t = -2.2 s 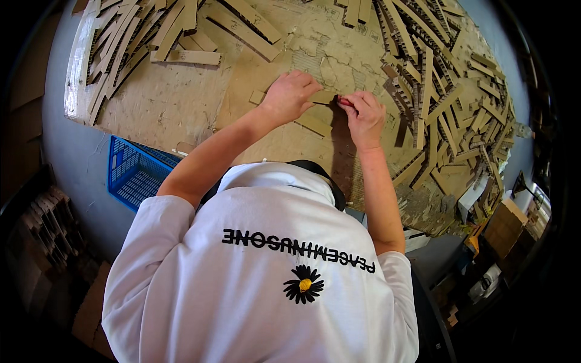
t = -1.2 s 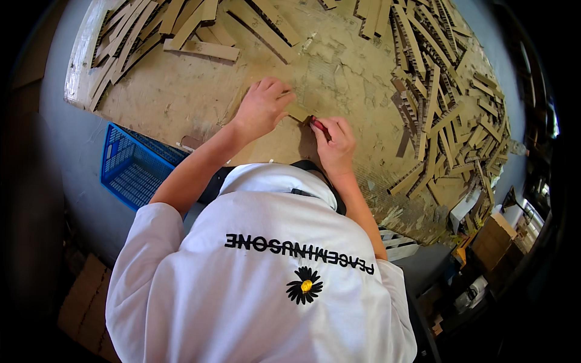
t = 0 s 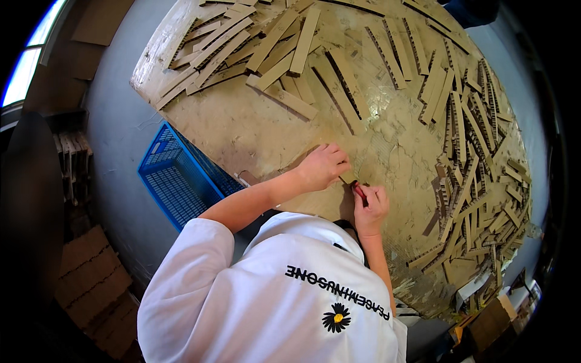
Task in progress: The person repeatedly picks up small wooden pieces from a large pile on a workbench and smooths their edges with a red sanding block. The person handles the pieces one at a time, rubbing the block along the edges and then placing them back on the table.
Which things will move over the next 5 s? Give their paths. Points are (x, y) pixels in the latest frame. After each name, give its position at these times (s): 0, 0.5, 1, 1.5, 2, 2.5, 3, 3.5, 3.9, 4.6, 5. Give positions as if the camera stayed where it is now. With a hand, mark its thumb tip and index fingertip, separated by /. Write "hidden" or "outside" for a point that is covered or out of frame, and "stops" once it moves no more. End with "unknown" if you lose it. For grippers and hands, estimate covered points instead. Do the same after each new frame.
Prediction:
red stamp block: (359, 190) (359, 191) (410, 226) (408, 227) (402, 183) (399, 174) (398, 176) (398, 176) (407, 184) (389, 183) (388, 184)
bunch of three cardboard strips: (436, 93) (436, 93) (436, 93) (426, 97) (386, 180) (385, 181) (383, 178) (381, 178) (378, 176) stops
left hand: (337, 181)/(348, 169) (336, 176)/(348, 170) (375, 113)/(377, 96) (406, 124)/(398, 98) (352, 186)/(371, 169) (356, 190)/(374, 174) (362, 173)/(371, 160) (363, 164)/(371, 154) (348, 163)/(349, 146) (352, 169)/(356, 153) (352, 171)/(356, 153)
right hand: (356, 191)/(360, 187) (355, 190)/(359, 187) (407, 224)/(410, 224) (406, 226)/(409, 226) (400, 185)/(405, 181) (397, 176)/(400, 174) (397, 177)/(399, 175) (398, 177)/(400, 174) (405, 187)/(410, 182) (389, 186)/(392, 181) (388, 186)/(391, 181)

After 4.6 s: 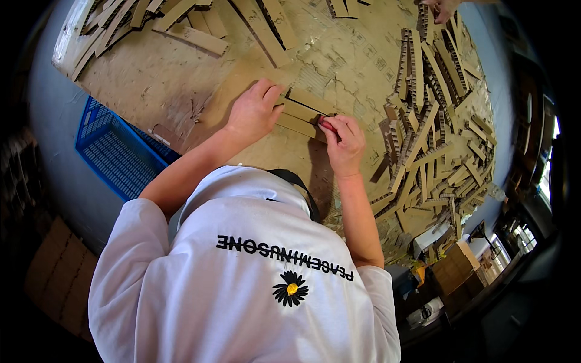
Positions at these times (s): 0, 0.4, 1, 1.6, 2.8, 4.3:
red stamp block: (326, 123) (325, 124) (334, 137) (324, 139) (321, 149) (367, 141)
bunch of three cardboard strips: (303, 113) (304, 113) (307, 115) (307, 116) (307, 107) (224, 9)
left hand: (279, 107)/(282, 89) (279, 110)/(282, 89) (278, 110)/(281, 89) (277, 111)/(281, 90) (255, 106)/(285, 74) (321, 152)/(337, 114)
right hand: (326, 126)/(329, 121) (325, 126)/(328, 121) (332, 140)/(337, 134) (321, 140)/(326, 136) (317, 152)/(324, 148) (365, 142)/(371, 139)

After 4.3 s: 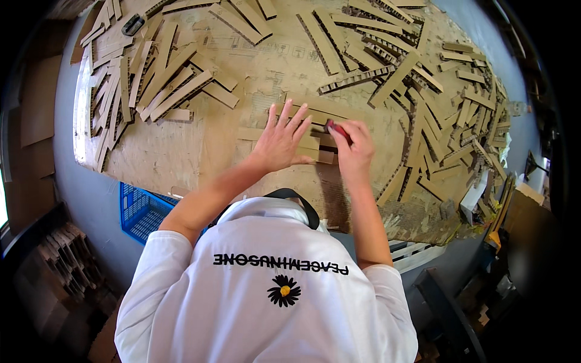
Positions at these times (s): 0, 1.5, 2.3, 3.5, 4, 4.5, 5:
red stamp block: (335, 128) (329, 105) (348, 108) (330, 126) (330, 125) (334, 138) (330, 140)
left hand: (311, 159)/(307, 120) (256, 133)/(274, 123) (300, 119)/(307, 100) (291, 119)/(293, 103) (286, 138)/(286, 126) stops
right hand: (333, 130)/(338, 125) (326, 108)/(329, 105) (344, 112)/(347, 106) (328, 128)/(331, 123) (327, 127)/(331, 122) (333, 140)/(336, 134) (327, 143)/(330, 138)

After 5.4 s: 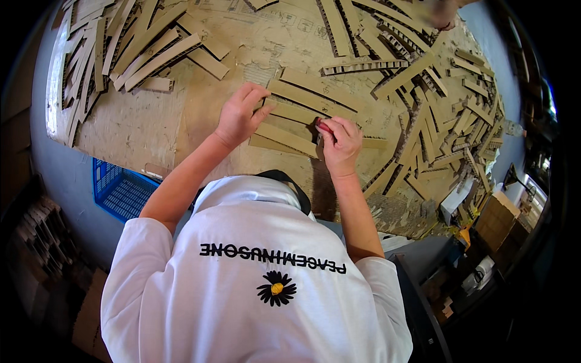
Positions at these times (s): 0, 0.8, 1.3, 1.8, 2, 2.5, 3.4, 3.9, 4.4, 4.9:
red stamp block: (323, 126) (324, 127) (381, 159) (367, 158) (365, 157) (362, 156) (364, 155) (356, 158) (304, 149) (301, 148)
cardboard strip: (365, 143) (365, 143) (363, 154) (363, 156) (360, 155) (360, 154) (355, 156) stops
left hand: (270, 107)/(268, 95) (288, 134)/(290, 130) (325, 151)/(332, 140) (324, 148)/(326, 144) (324, 148)/(327, 144) (325, 151)/(328, 142) (269, 169)/(281, 158) (268, 164)/(270, 140) (270, 156)/(273, 136) (271, 157)/(275, 137)
right hand: (320, 128)/(325, 124) (323, 127)/(328, 121) (378, 159)/(383, 157) (364, 160)/(369, 157) (362, 159)/(367, 155) (359, 158)/(364, 155) (360, 157)/(366, 153) (349, 159)/(355, 157) (302, 150)/(306, 147) (300, 149)/(303, 145)

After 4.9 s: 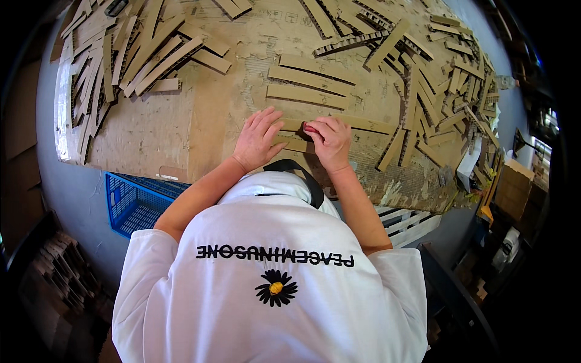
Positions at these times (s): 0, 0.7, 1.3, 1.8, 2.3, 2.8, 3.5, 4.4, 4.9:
red stamp block: (310, 129) (309, 128) (317, 147) (310, 149) (311, 148) (311, 148) (311, 150) (392, 104) (389, 100)
bunch of five cardboard strips: (306, 105) (306, 105) (306, 105) (306, 105) (306, 105) (306, 105) (306, 105) (314, 90) (309, 94)
cardboard strip: (363, 123) (363, 123) (363, 123) (363, 123) (363, 123) (363, 123) (363, 123) (363, 123) (361, 148)
left hand: (283, 145)/(283, 123) (282, 144)/(282, 124) (283, 142)/(283, 123) (283, 142)/(282, 123) (283, 142)/(282, 124) (282, 142)/(281, 123) (282, 142)/(281, 122) (284, 105)/(294, 73) (292, 107)/(303, 70)
right hand: (309, 131)/(311, 126) (308, 131)/(310, 126) (316, 147)/(319, 142) (308, 152)/(311, 146) (308, 152)/(310, 147) (306, 151)/(309, 147) (305, 150)/(309, 146) (382, 123)/(385, 110) (372, 150)/(372, 137)

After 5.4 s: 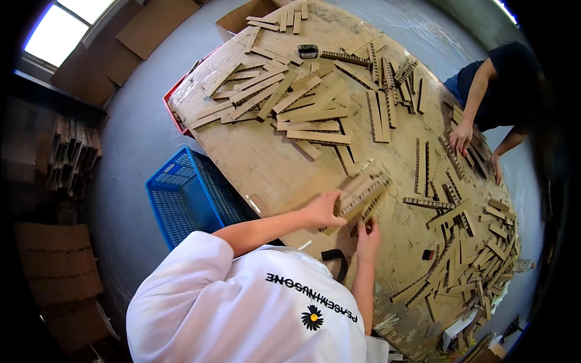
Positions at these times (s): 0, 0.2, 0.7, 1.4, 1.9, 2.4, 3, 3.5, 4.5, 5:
red stamp block: (428, 255) (428, 255) (428, 255) (425, 251) (414, 244) (327, 51) (307, 42) (304, 50) (377, 169) (380, 167)
black ink pad: (309, 52) (309, 52) (309, 52) (309, 52) (309, 52) (309, 52) (309, 52) (309, 52) (368, 180) (359, 167)
bunch of five cardboard strips: (358, 192) (323, 132) (282, 84) (263, 78) stops
cardboard strip: (370, 209) (368, 157) hidden hidden hidden hidden hidden hidden hidden hidden
left hand: (342, 221)/(339, 193) (316, 164)/(302, 130) (260, 105)/(254, 84) (336, 199)/(342, 189) (310, 148)/(312, 137) (318, 147)/(318, 140) (320, 155)/(321, 145) (298, 73)/(293, 59) (359, 181)/(371, 163) (357, 174)/(370, 155)
right hand: (360, 221)/(367, 214) (359, 179)/(372, 170) (275, 119)/(290, 108) (429, 257)/(429, 259) (414, 240)/(417, 239) (332, 56)/(334, 54) (310, 47)/(311, 44) (307, 55)/(308, 54) (371, 174)/(373, 174) (376, 170)/(379, 171)

